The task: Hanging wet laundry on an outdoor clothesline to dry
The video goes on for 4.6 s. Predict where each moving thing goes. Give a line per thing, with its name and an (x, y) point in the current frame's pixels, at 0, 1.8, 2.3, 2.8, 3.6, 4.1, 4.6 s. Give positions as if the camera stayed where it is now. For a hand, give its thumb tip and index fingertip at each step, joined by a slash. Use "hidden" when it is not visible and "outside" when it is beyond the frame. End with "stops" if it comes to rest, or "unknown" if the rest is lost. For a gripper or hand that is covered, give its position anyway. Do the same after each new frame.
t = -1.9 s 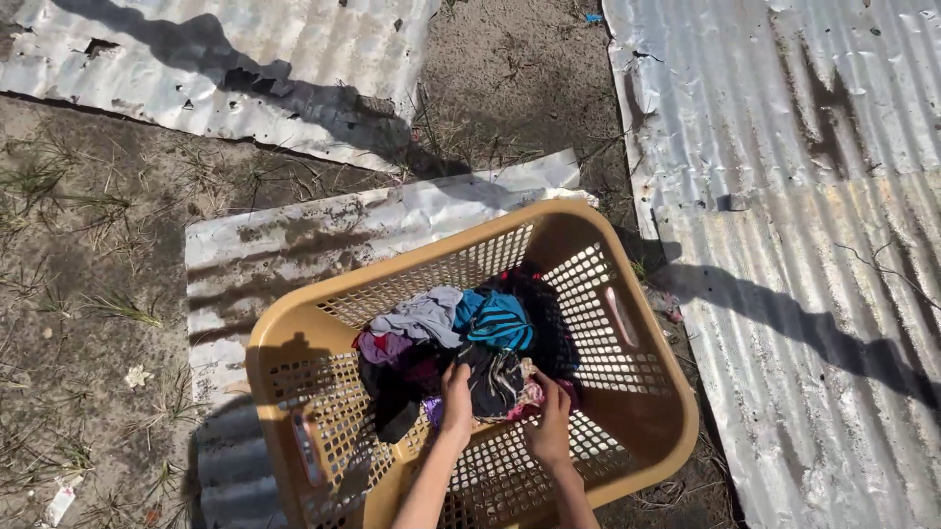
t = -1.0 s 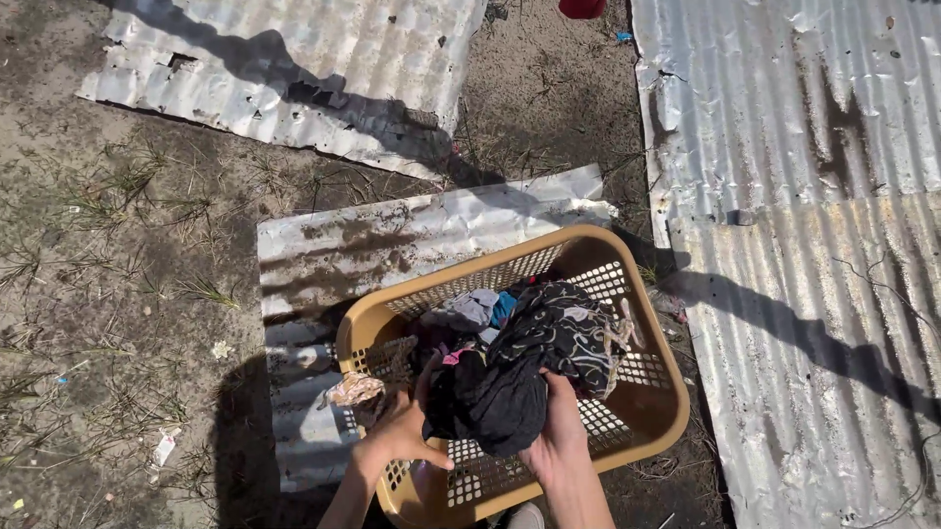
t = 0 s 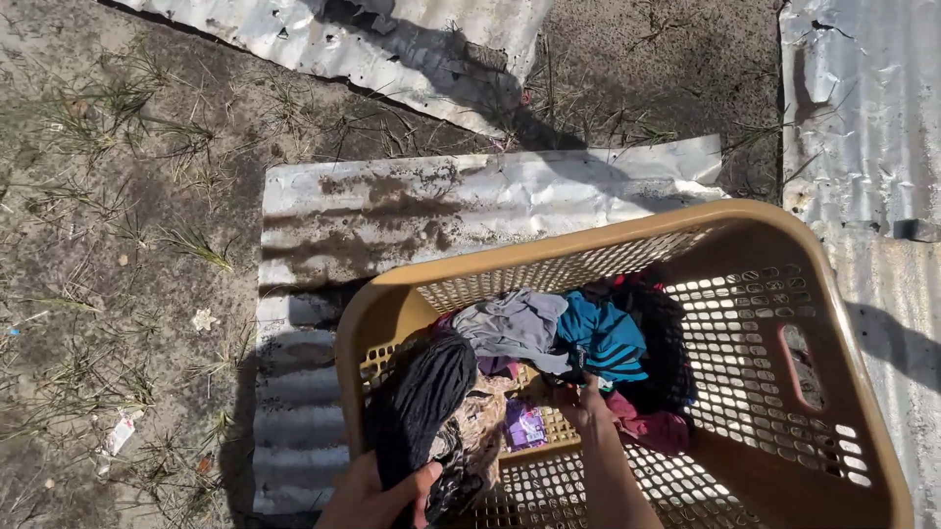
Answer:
black shirt with beige swirl pattern: (438, 422) hidden outside hidden outside outside outside
black and teal floral shorts: (573, 375) hidden outside hidden outside outside outside

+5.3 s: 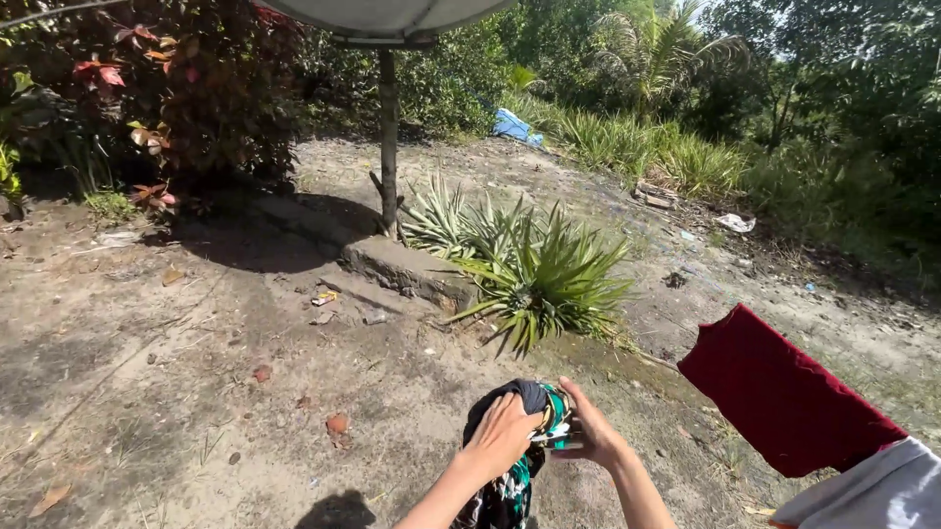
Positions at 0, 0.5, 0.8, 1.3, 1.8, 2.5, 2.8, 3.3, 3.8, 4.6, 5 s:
black shirt with beige swirl pattern: (493, 419) (515, 323) (547, 299) (572, 257) (586, 252) (562, 218) (565, 216) (549, 182) (545, 203) (557, 205) (553, 187)
black and teal floral shorts: (537, 433) (584, 314) (594, 290) (626, 257) (632, 248) (603, 223) (592, 221) (575, 200) (577, 211) (624, 216) (624, 213)
left hand: (515, 434)/(528, 432) (539, 343)/(549, 330) (583, 248)/(588, 260) (623, 231)/(631, 231) (619, 228)/(628, 232) (604, 210)/(612, 213) (612, 190)/(619, 200) (604, 158)/(608, 168) (584, 189)/(597, 193) (602, 195)/(608, 172) (610, 150)/(613, 154)
right hand: (560, 376)/(548, 408) (605, 313)/(617, 315) (632, 262)/(628, 261) (673, 234)/(666, 230) (673, 231)/(664, 226) (638, 207)/(657, 195) (625, 184)/(648, 167) (600, 202)/(612, 196) (623, 196)/(624, 186) (727, 202)/(703, 217) (725, 213)/(706, 232)

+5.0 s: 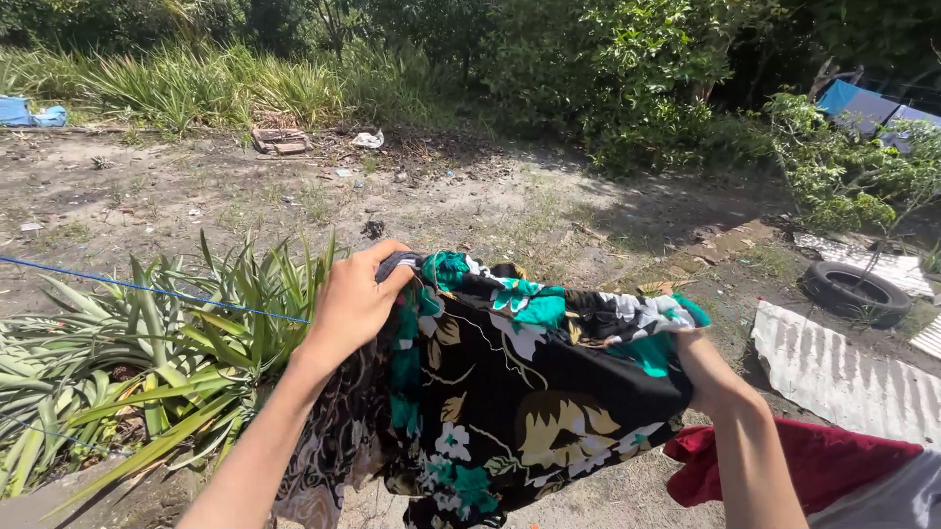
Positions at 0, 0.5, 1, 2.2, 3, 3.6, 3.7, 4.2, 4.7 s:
black shirt with beige swirl pattern: (341, 426) (367, 370) (395, 357) (479, 510) (394, 435) (483, 499) (478, 490) (336, 436) (361, 419)
black and teal floral shorts: (529, 385) (569, 352) (539, 390) (551, 431) (576, 418) (589, 454) (583, 437) stops
left hand: (409, 266)/(413, 267) (412, 235)/(415, 223) (471, 284)/(445, 234) (489, 399)/(485, 398) (493, 353)/(477, 358) (488, 386)/(464, 380) (492, 392)/(468, 374) (312, 336)/(324, 304) (292, 441)/(322, 386)
right hand: (670, 297)/(636, 326) (735, 320)/(711, 315) (610, 337)/(611, 319) (619, 423)/(617, 422) (714, 385)/(707, 390) (685, 399)/(696, 405) (619, 405)/(614, 404) (433, 478)/(439, 472) (423, 344)/(427, 343)

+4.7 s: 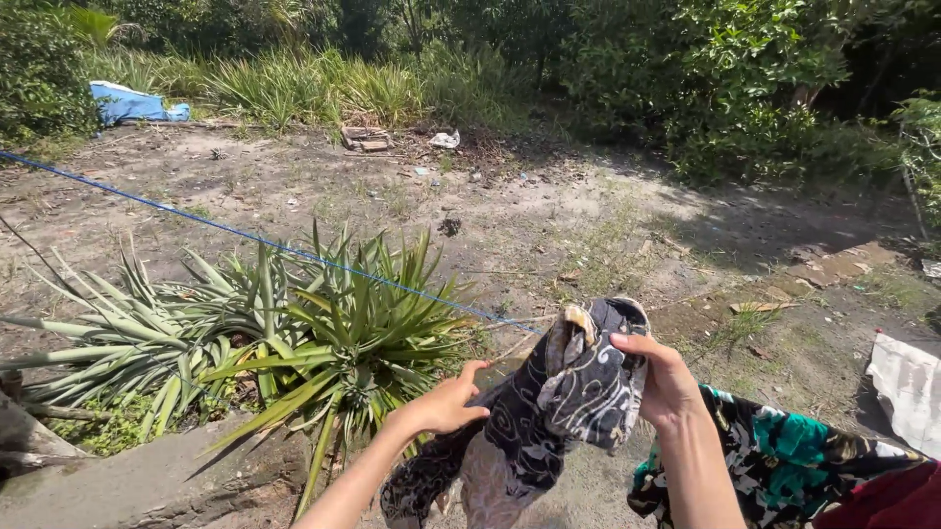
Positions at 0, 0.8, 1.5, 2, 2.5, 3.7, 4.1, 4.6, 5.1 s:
black shirt with beige swirl pattern: (537, 404) (559, 367) (480, 285) (510, 296) (470, 398) (513, 408) (505, 421) (496, 412) (496, 412)
left hand: (471, 416)/(489, 370) (374, 357)/(394, 350) (284, 132)/(256, 93) (457, 217)/(450, 134) (376, 299)/(364, 302) (377, 288)/(372, 285) (386, 326)/(381, 312) (395, 346)/(384, 323) (417, 324)/(408, 292)
right hand: (609, 341)/(604, 341) (717, 284)/(709, 292) (819, 252)/(792, 267) (606, 232)/(658, 215) (603, 376)/(609, 379) (698, 394)/(697, 394) (682, 413)/(695, 412) (580, 397)/(585, 374) (584, 399)/(597, 363)

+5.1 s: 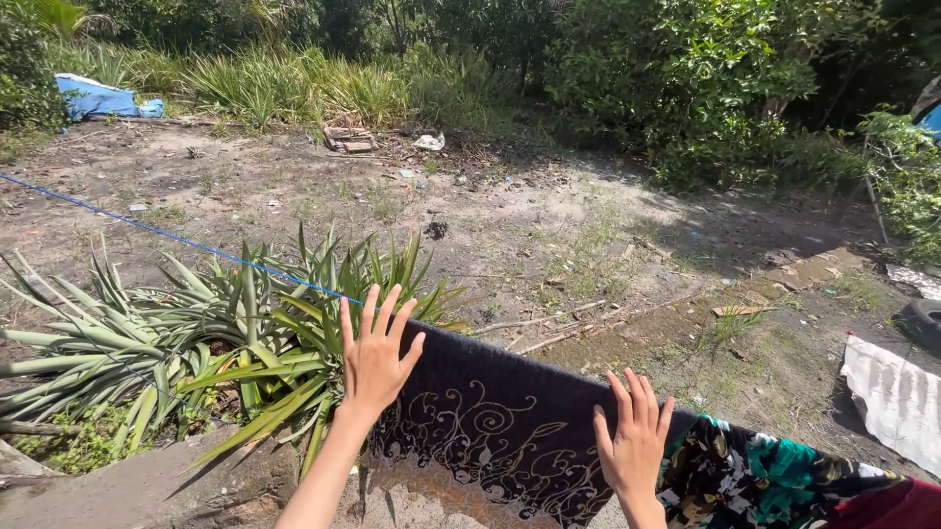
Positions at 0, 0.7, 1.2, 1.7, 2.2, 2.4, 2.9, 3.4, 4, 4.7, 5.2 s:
left hand: (426, 336)/(417, 302) outside outside outside outside outside outside unknown
right hand: (596, 410)/(609, 374) outside unknown

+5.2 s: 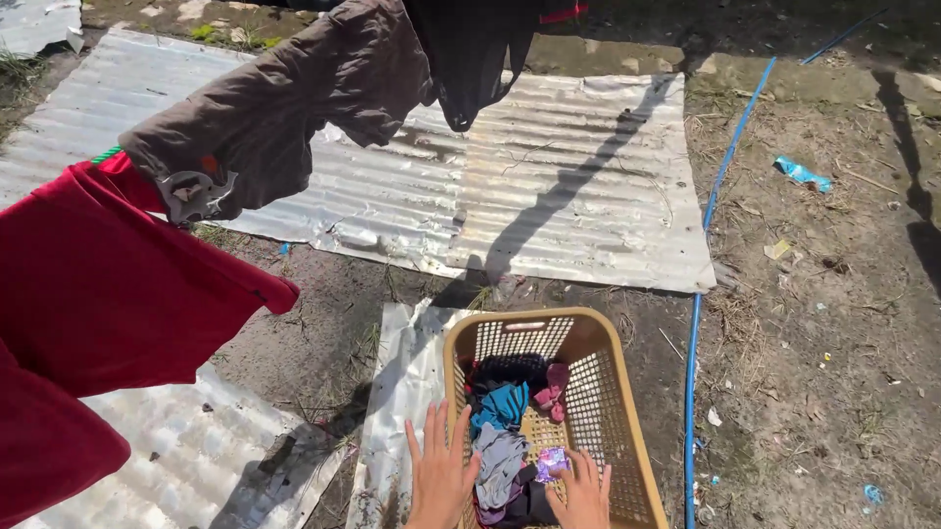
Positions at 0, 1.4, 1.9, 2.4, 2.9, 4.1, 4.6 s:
plain black garment: (529, 503) (575, 461) (521, 471) (518, 481) (513, 475) (510, 486) (413, 430)
purple printed garment: hidden hidden hidden (505, 407) (500, 412) (579, 428) (477, 417)
left hand: (479, 450)/(469, 405) (514, 453)/(521, 458) (509, 468)/(493, 456) (497, 471)/(481, 464) (491, 464)/(480, 457) (516, 428)/(509, 403) (411, 423)/(419, 412)
right hand: (546, 482)/(551, 479) (633, 396)/(609, 424) (504, 409)/(517, 396) (543, 469)/(547, 467) (509, 424)/(524, 427) (597, 401)/(581, 384) (521, 383)/(517, 367)

